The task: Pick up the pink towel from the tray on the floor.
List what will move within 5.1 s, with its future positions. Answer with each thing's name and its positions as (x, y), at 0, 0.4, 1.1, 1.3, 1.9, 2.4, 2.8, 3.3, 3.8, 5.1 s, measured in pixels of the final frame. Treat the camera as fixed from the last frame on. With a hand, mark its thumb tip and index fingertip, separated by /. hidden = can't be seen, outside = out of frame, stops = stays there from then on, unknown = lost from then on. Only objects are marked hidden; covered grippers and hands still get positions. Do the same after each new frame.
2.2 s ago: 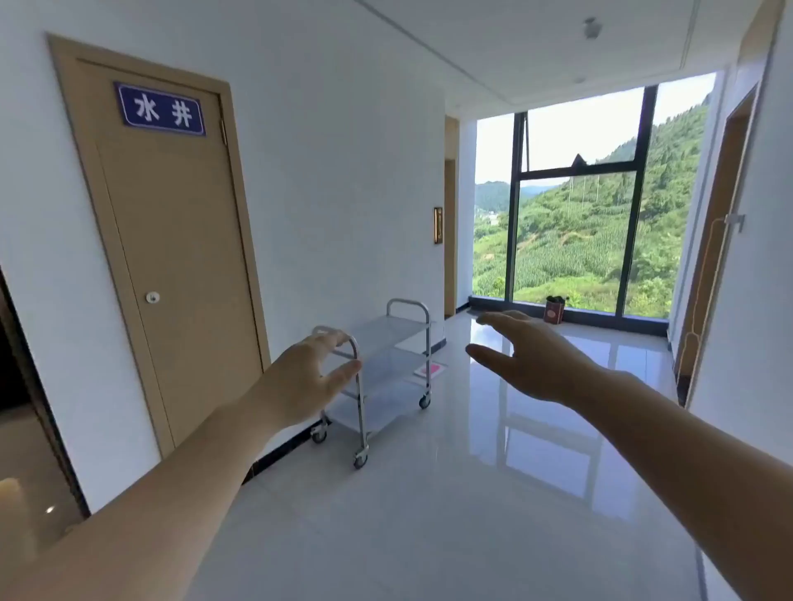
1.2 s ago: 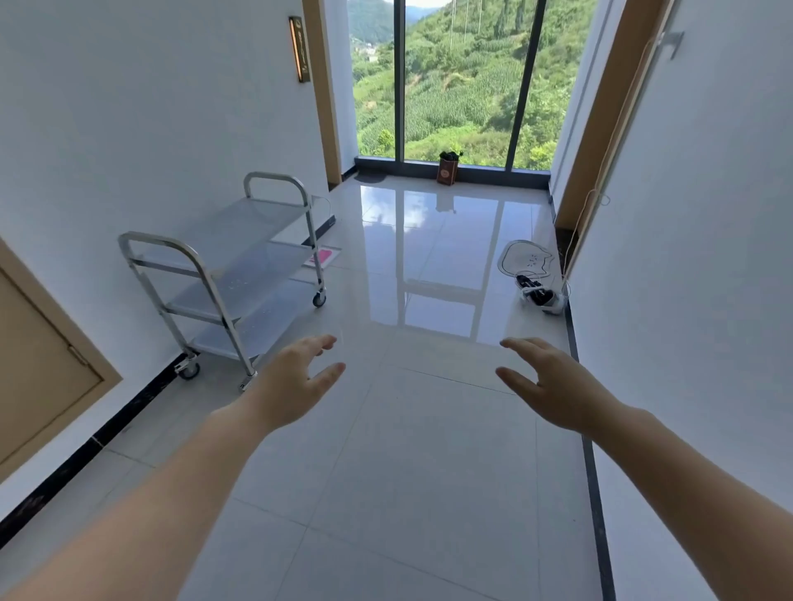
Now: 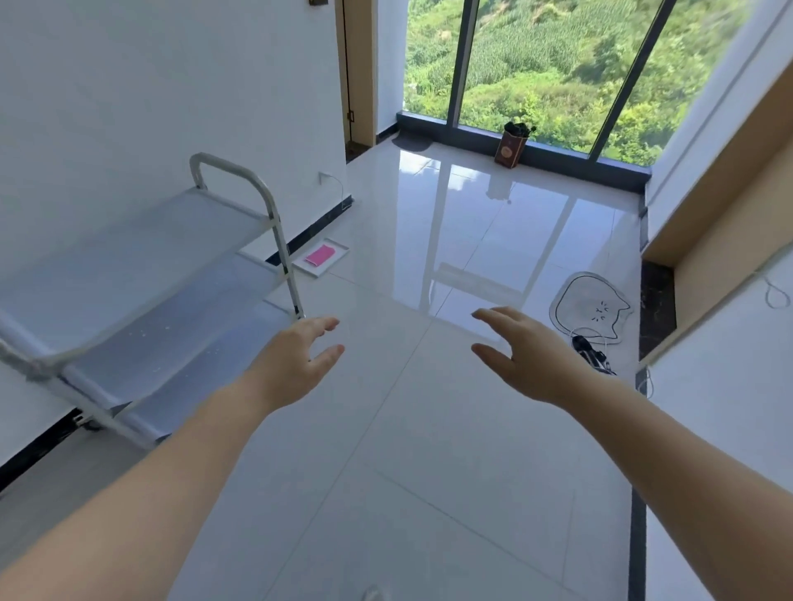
pink towel: (320, 255) (320, 255) (320, 255) (320, 255) (320, 255) (320, 255) (320, 255) (320, 255) (321, 254) (288, 101)
left hand: (338, 346)/(335, 320) (407, 239)/(401, 227) (392, 166)/(384, 160) (378, 150)/(371, 145) (364, 128)/(356, 127) (331, 141)/(324, 142) (323, 184)/(319, 186) (322, 243)/(319, 244) (320, 261)/(318, 261) (289, 103)/(283, 105)
right hand: (475, 346)/(473, 310) (512, 242)/(509, 225) (445, 144)/(437, 135) (427, 126)/(420, 119) (392, 107)/(383, 104) (351, 123)/(342, 122) (335, 164)/(327, 165) (336, 235)/(328, 236) (333, 249)/(328, 252) (282, 81)/(283, 85)

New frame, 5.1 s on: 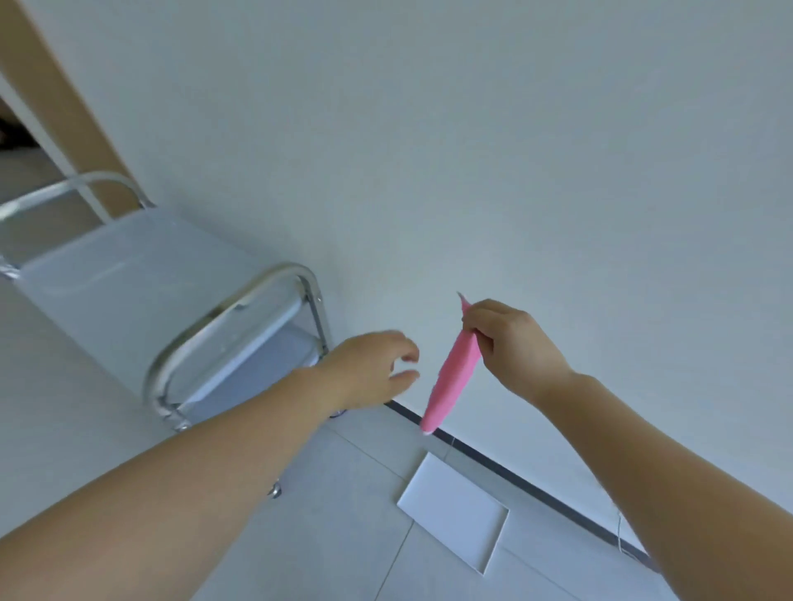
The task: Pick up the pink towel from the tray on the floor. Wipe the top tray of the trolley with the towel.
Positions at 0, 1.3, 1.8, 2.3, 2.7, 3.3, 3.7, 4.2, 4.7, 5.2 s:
pink towel: (454, 369) outside (14, 304) (82, 270) (149, 340) (186, 355) (187, 357) (192, 359) (216, 349) (282, 292)
left hand: (415, 374)/(416, 360) outside outside (14, 228)/(35, 231) (64, 260)/(87, 256) (85, 282)/(102, 280) (101, 280)/(118, 278) (128, 298)/(144, 289) (136, 302)/(163, 292) (145, 304)/(171, 293)
right hand: (492, 329)/(472, 334) outside (17, 263)/(7, 270) (78, 257)/(77, 262) (145, 306)/(154, 309) (143, 337)/(188, 332) (153, 331)/(200, 329) (175, 329)/(215, 329) (213, 317)/(232, 310) (253, 265)/(283, 261)

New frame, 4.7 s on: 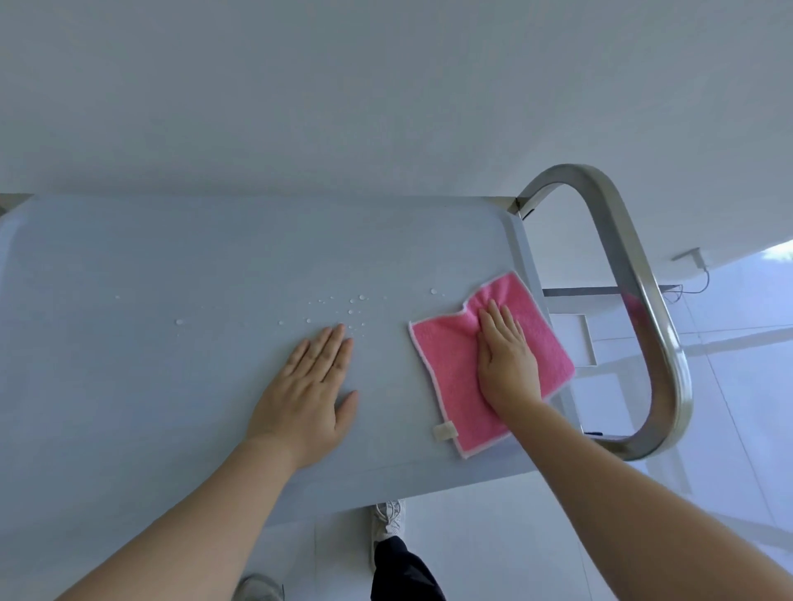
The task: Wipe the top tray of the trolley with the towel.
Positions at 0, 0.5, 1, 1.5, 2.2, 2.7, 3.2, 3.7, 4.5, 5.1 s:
pink towel: (488, 363) (462, 241) (444, 337) (445, 344) (402, 317) (384, 357) (357, 384) (344, 238) (366, 404) (471, 283)
left hand: (350, 391)/(337, 347) (354, 383)/(347, 340) (351, 380)/(342, 341) (410, 314)/(418, 295) (260, 360)/(259, 345) (244, 391)/(247, 362) (230, 396)/(242, 360) (223, 397)/(227, 358) (218, 399)/(225, 359) (225, 396)/(227, 358)
right hand: (483, 329)/(479, 303) (433, 221)/(455, 193) (413, 362)/(412, 307) (461, 346)/(465, 340) (431, 360)/(423, 344) (359, 389)/(344, 348) (339, 417)/(315, 382) (310, 259)/(308, 219) (339, 431)/(331, 382) (439, 280)/(451, 248)

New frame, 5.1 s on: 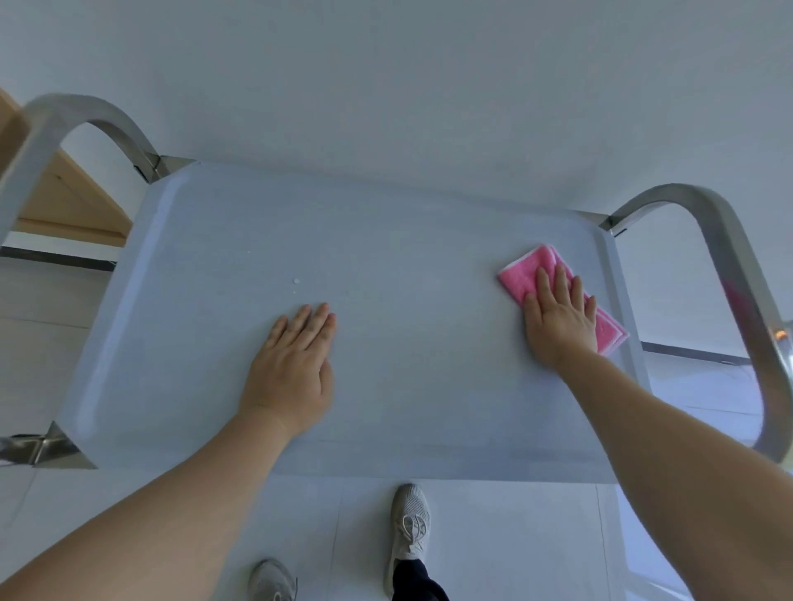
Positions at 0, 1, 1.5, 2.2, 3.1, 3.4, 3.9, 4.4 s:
pink towel: (561, 301) (415, 270) (325, 387) (328, 315) (297, 264) (263, 373) (236, 389) (232, 250)
left hand: (324, 358)/(325, 327) (162, 371)/(163, 346) (158, 371)/(154, 339) (173, 369)/(167, 347) (154, 360)/(168, 344) (146, 379)/(163, 346) outside outside
right hand: (530, 293)/(544, 265) (381, 276)/(385, 243) (290, 414)/(286, 364) (303, 337)/(293, 295) (261, 279)/(265, 244) (224, 399)/(228, 349) (203, 420)/(193, 368) (202, 267)/(191, 230)

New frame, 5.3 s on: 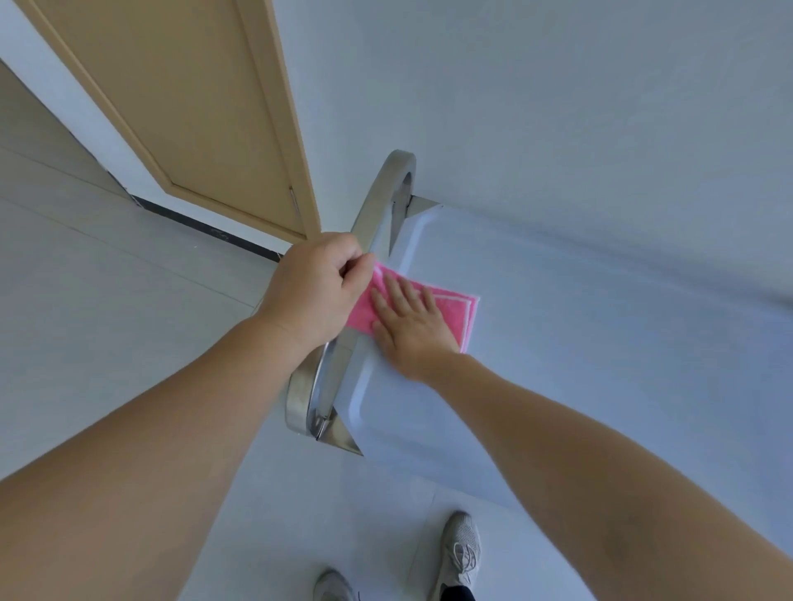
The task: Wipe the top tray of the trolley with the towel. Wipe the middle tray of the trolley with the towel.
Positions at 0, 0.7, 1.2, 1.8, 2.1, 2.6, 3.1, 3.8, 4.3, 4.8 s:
pink towel: (413, 309) (475, 433) (606, 459) outside outside outside (550, 572) (550, 572) (550, 572) (567, 533)
left hand: (370, 252)/(344, 279) (389, 269)/(367, 286) (533, 391)/(511, 401) (683, 434)/(662, 442) (782, 445)/(754, 451) outside outside outside (571, 564)/(564, 554) (573, 566)/(570, 545)
right hand: (374, 317)/(374, 280) (440, 442)/(440, 392) (570, 461)/(574, 414) (762, 493)/(767, 453) outside outside outside outside (575, 586)/(571, 563) (589, 561)/(590, 552)

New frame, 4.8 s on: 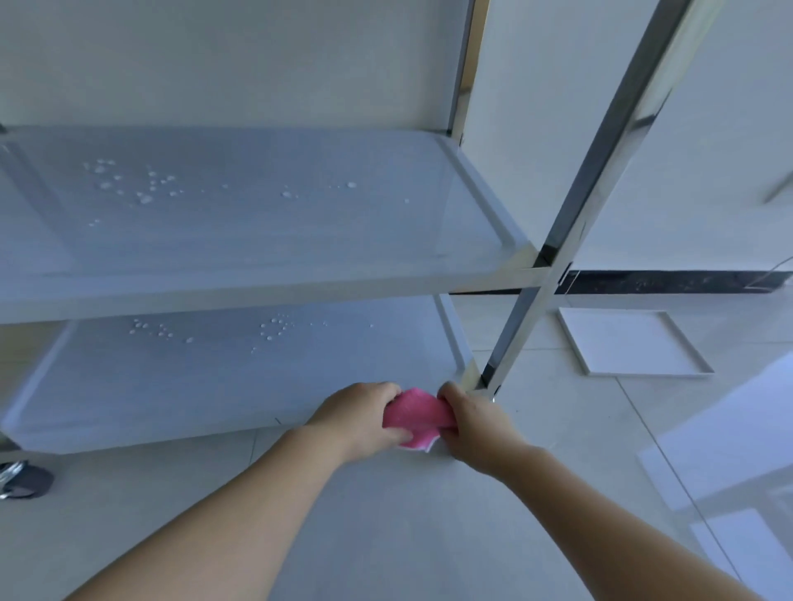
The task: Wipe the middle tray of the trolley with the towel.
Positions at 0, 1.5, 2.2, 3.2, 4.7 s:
pink towel: (419, 416) (408, 240) (431, 209) (411, 160) (308, 218)
left hand: (412, 431)/(402, 406) (263, 265)/(265, 278) (246, 222)/(236, 242) (217, 238)/(214, 257) (67, 241)/(8, 268)
right hand: (447, 423)/(443, 408) (341, 249)/(373, 225) (397, 216)/(400, 200) (404, 179)/(394, 151) (283, 221)/(265, 191)

